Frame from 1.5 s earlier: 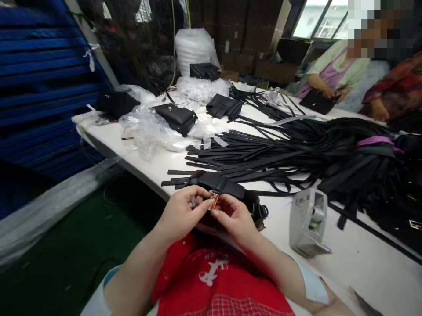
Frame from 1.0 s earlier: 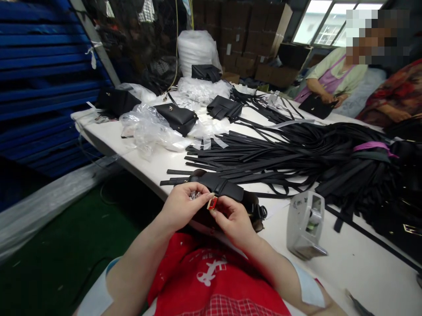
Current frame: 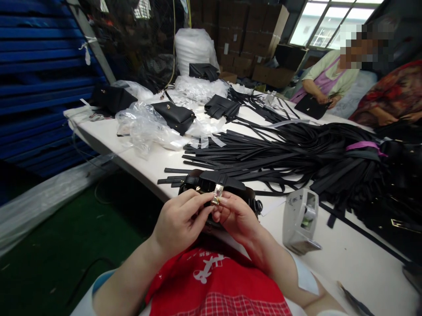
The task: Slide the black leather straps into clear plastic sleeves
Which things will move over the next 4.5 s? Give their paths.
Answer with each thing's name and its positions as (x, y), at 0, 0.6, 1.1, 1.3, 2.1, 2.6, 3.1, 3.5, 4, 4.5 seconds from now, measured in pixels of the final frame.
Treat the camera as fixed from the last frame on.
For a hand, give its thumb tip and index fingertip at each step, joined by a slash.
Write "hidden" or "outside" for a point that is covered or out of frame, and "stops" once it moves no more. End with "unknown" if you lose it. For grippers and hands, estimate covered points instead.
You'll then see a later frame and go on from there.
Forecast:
small crumpled wad of clear film: hidden hidden hidden hidden (193, 207) (191, 194) (190, 193) (196, 197) (194, 201) (196, 200)
left hand: (207, 207)/(216, 196) (208, 213)/(216, 199) (208, 203)/(213, 200) (207, 210)/(214, 201) (209, 201)/(206, 213) (206, 188)/(206, 191) (209, 192)/(204, 196) (207, 191)/(205, 199) (205, 194)/(205, 200) (213, 196)/(212, 200)
right hand: (218, 200)/(213, 199) (219, 190)/(210, 193) (219, 192)/(210, 195) (219, 193)/(208, 193) (217, 192)/(213, 206) (210, 202)/(207, 209) (210, 204)/(207, 211) (212, 203)/(211, 211) (213, 200)/(213, 208) (220, 195)/(210, 208)

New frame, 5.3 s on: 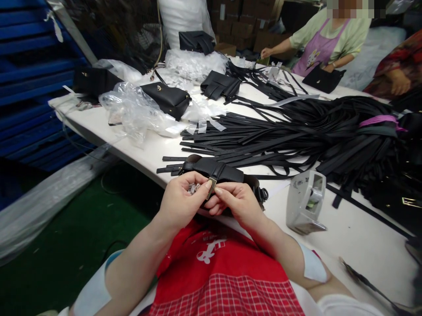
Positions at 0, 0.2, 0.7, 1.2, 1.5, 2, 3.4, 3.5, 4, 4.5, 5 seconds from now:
small crumpled wad of clear film: (194, 188) (193, 188) (195, 192) (194, 191) (196, 191) (201, 193) (198, 188) hidden hidden hidden (198, 187)
right hand: (214, 189)/(205, 196) (214, 189)/(206, 195) (214, 187)/(208, 196) (215, 182)/(208, 192) (215, 181)/(209, 190) (215, 180)/(210, 190) (213, 178)/(208, 192) (212, 178)/(210, 192) stops

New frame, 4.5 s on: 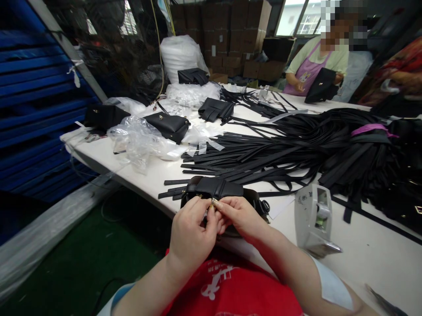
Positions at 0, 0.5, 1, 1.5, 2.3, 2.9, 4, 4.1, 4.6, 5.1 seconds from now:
left hand: (210, 208)/(215, 210) (207, 206)/(212, 208) (209, 206)/(213, 205) (211, 206)/(215, 206) (209, 205)/(214, 202) (210, 205)/(214, 203) (231, 219)/(225, 220) (229, 214)/(226, 215) (220, 207)/(225, 206) (218, 211)/(221, 220)
right hand: (214, 203)/(213, 216) (213, 200)/(210, 216) (214, 199)/(212, 214) (211, 197)/(215, 213) (213, 199)/(211, 213) (213, 200)/(213, 213) (236, 222)/(235, 222) (234, 219)/(234, 221) (227, 213)/(225, 217) (225, 208)/(222, 208)

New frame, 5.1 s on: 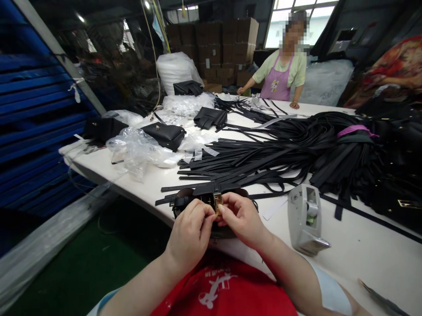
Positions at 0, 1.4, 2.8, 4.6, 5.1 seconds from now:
black leather handbag with gold buckle: (213, 205) (210, 226) (207, 225) (210, 193) (212, 187)
left hand: (210, 212)/(213, 220) (197, 202)/(206, 205) (196, 202)/(199, 204) (194, 190)/(193, 190) (197, 186)/(198, 188)
right hand: (217, 209)/(214, 209) (203, 210)/(205, 210) (200, 214)/(199, 207) (196, 178)/(194, 187) (196, 173)/(196, 187)

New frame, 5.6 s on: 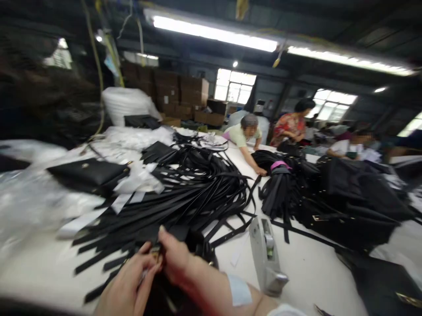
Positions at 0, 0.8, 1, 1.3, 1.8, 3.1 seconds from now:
black leather handbag with gold buckle: (175, 262) (169, 268) (168, 269) (165, 274) (158, 284) (164, 276)
left hand: (154, 265)/(158, 265) (151, 270)/(151, 286) (146, 273)/(143, 289) (134, 276)/(137, 293) (102, 274)/(110, 280) (175, 216)/(181, 218)
right hand: (164, 225)/(148, 249) (163, 233)/(152, 258) (155, 245)/(148, 267) (144, 264)/(142, 280) (160, 246)/(150, 260) (179, 254)/(178, 259)

